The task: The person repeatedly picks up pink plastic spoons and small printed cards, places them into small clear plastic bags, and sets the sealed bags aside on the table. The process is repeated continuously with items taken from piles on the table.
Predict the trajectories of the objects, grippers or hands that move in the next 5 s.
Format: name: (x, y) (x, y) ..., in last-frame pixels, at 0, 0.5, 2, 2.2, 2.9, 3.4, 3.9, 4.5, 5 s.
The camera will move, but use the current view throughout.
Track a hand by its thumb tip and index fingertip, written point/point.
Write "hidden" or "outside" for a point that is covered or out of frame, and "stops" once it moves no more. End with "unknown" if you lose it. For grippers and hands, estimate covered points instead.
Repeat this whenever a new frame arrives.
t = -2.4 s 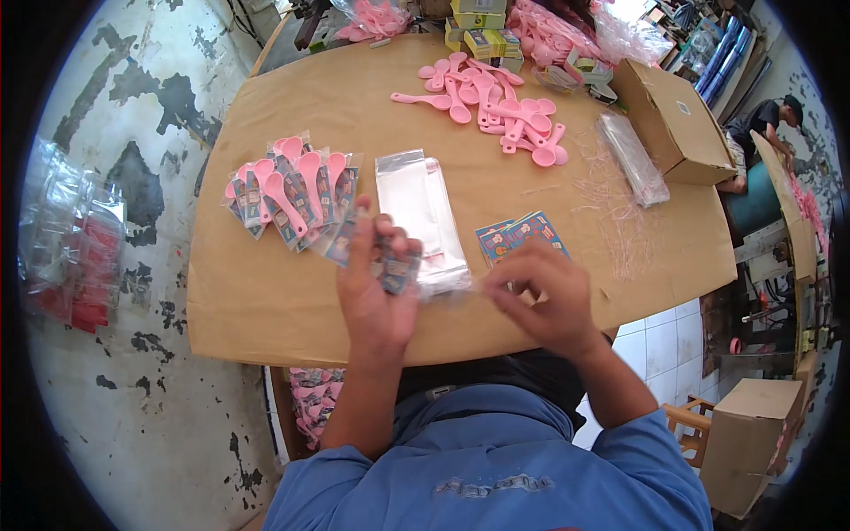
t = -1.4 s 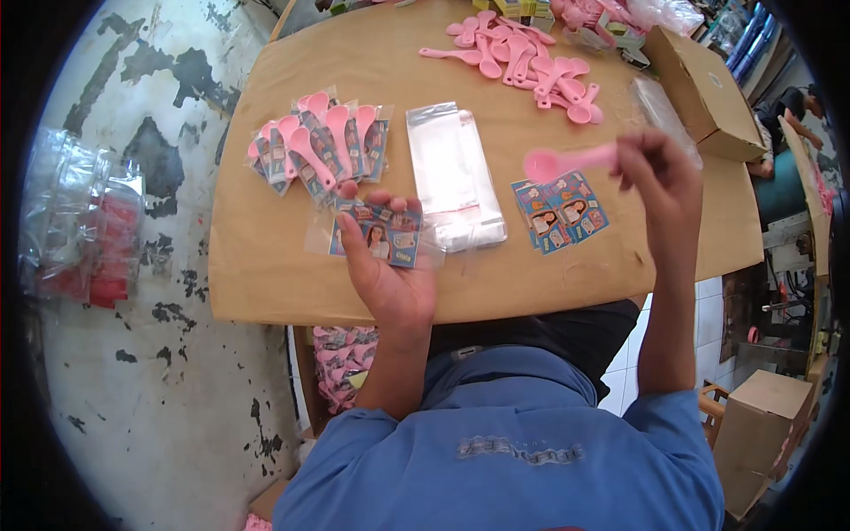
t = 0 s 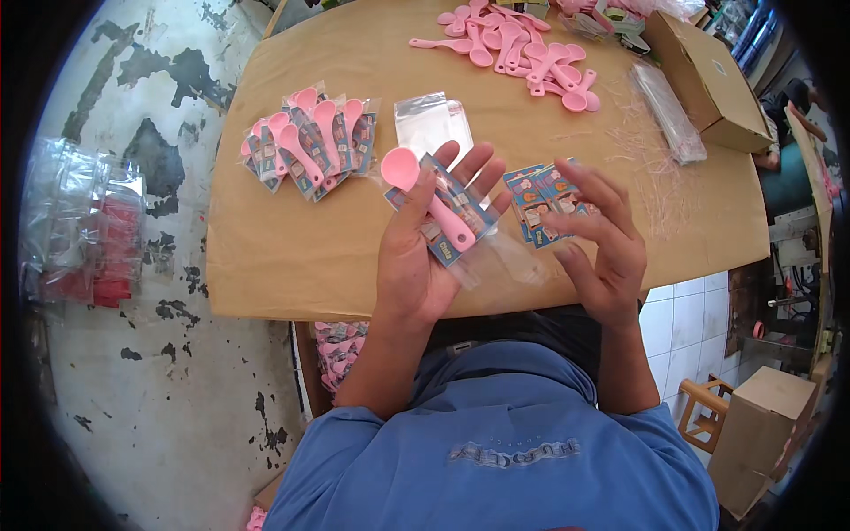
pink plastic spoon: (428, 198) (522, 222) hidden hidden hidden hidden (304, 111) stops
blue printed card: (442, 212) (515, 229) (506, 246) (511, 245) (526, 259) (526, 241) (301, 116) (312, 107) (312, 107)
small clear plastic bag: (456, 222) (539, 250) (507, 242) (511, 241) (526, 259) (526, 244) (301, 114) (312, 106) (312, 106)
left hand: (419, 171)/(454, 144) (454, 173)/(493, 152) (508, 223)/(508, 195) (508, 219)/(513, 196) (489, 236)/(499, 229) (517, 252)/(520, 212) (284, 154)/(274, 127) (417, 181)/(403, 191) (394, 181)/(388, 180)
right hand: (546, 250)/(539, 219) (546, 242)/(538, 211) (673, 171)/(676, 169) (575, 219)/(567, 201) (564, 237)/(554, 235) (555, 237)/(573, 195) (565, 221)/(571, 202) (559, 216)/(586, 187) (559, 223)/(579, 189)

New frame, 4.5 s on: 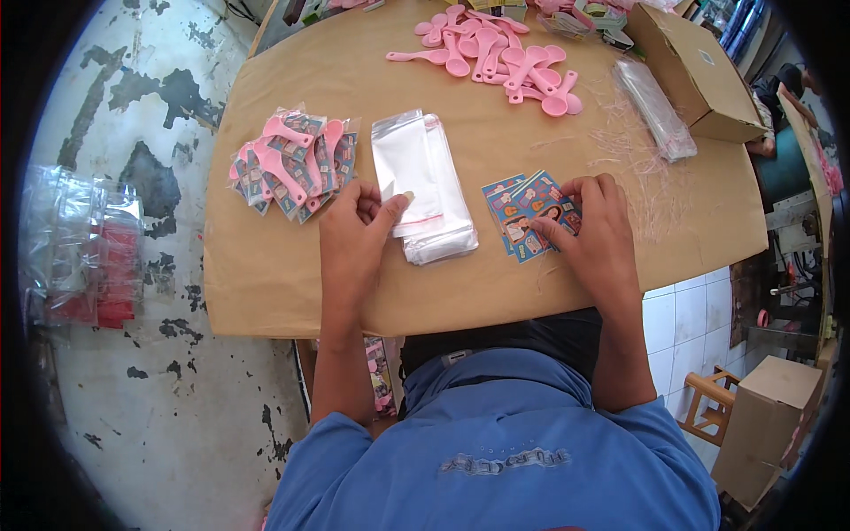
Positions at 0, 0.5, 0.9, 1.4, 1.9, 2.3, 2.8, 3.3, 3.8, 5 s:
small clear plastic bag: (406, 173) (399, 183) (379, 195) (381, 211) (409, 188) (423, 195) (439, 193) (446, 181) (453, 193) (484, 218)
blue printed card: (547, 210) (547, 217) (549, 214) (548, 191) (524, 218) (538, 178) (511, 222) (518, 207) (489, 204) (468, 212)
left hand: (400, 198)/(387, 208) (377, 199)/(372, 197) (358, 194)/(355, 190) (372, 200)/(380, 187) (410, 189)/(405, 164) (422, 187)/(429, 168) (441, 186)/(439, 157) (452, 187)/(453, 163) (479, 198)/(477, 168) (473, 199)/(465, 147)
right hand: (545, 224)/(571, 194) (545, 232)/(564, 196) (551, 229)/(574, 190) (568, 186)/(576, 173) (534, 206)/(535, 200) (572, 157)/(574, 158) (522, 235)/(519, 220) (532, 223)/(525, 212) (523, 222)/(520, 207) (508, 226)/(508, 213)

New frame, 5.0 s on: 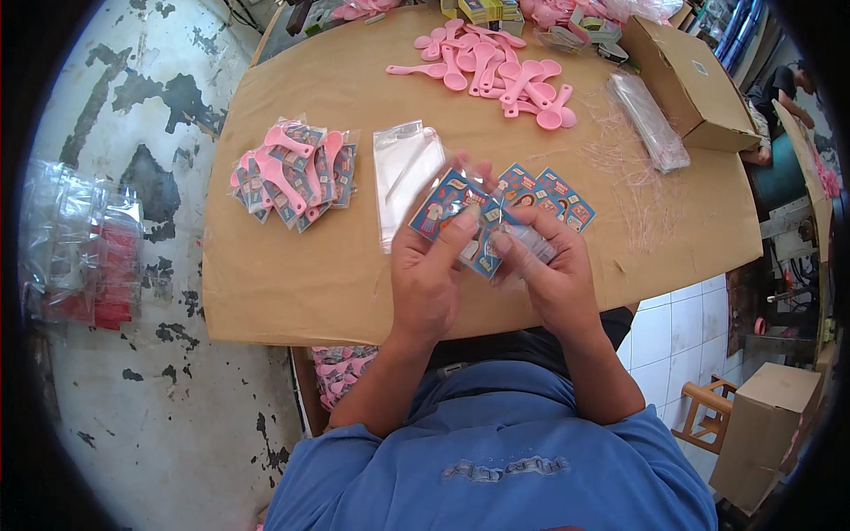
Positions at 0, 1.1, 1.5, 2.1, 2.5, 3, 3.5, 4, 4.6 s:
small clear plastic bag: (475, 228) (384, 238) (404, 251) (365, 236) (351, 224) (433, 239) (426, 241) (479, 268) (486, 244)
blue printed card: (461, 223) (370, 233) (386, 243) (360, 234) (350, 222) (420, 233) (415, 229) (471, 253) (484, 259)
pink plastic spoon: hidden (510, 80) (516, 81) (528, 81) (486, 245) (431, 232) (404, 219) (464, 238) (481, 215)
left hand: (466, 211)/(459, 160) (331, 198)/(350, 172) (351, 209)/(374, 183) (318, 211)/(340, 181) (298, 207)/(318, 171) (365, 199)/(400, 167) (382, 191)/(412, 164) (437, 195)/(473, 175) (493, 232)/(492, 189)
right hand: (500, 236)/(501, 225) (540, 172)/(542, 162) (522, 80)/(533, 73) (547, 96)/(551, 78) (521, 260)/(514, 250) (492, 265)/(491, 238) (491, 292)/(485, 272) (497, 252)/(472, 243) (504, 246)/(516, 174)

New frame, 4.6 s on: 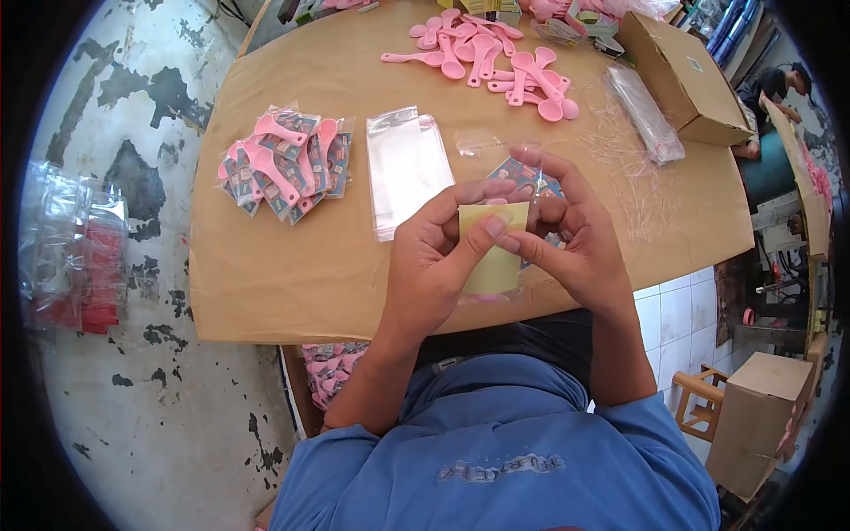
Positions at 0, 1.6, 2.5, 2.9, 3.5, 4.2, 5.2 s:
small clear plastic bag: (493, 232) (504, 266) (472, 265) (491, 247) (512, 240) (532, 271) (285, 134)
blue printed card: (491, 248) (504, 274) (471, 269) (490, 249) (512, 241) (532, 269) (288, 135)
pink plastic spoon: (493, 202) hidden (491, 231) (498, 214) (514, 210) (536, 311) (284, 133)
left hand: (502, 220)/(498, 177) (514, 253)/(497, 179) (481, 241)/(463, 182) (497, 225)/(491, 188) (497, 226)/(497, 192) (485, 241)/(494, 229) (261, 175)/(266, 135)
right hand: (511, 234)/(522, 161) (534, 194)/(538, 170) (745, 183)/(739, 156) (756, 188)/(761, 167) (543, 218)/(533, 204) (575, 234)/(565, 239) (576, 215)/(579, 199)

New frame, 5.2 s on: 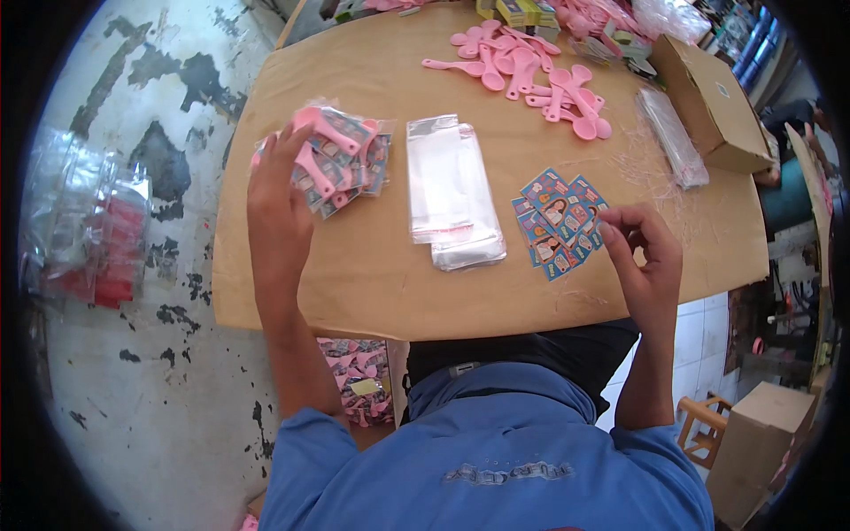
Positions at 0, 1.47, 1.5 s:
small clear plastic bag: (437, 179) (396, 196) (398, 202)
blue printed card: (555, 204) (520, 196) (520, 198)
left hand: (300, 169)/(309, 130) (398, 205)/(397, 187) (396, 202)/(395, 183)
right hand: (603, 233)/(607, 218) (546, 208)/(547, 200) (548, 213)/(547, 205)

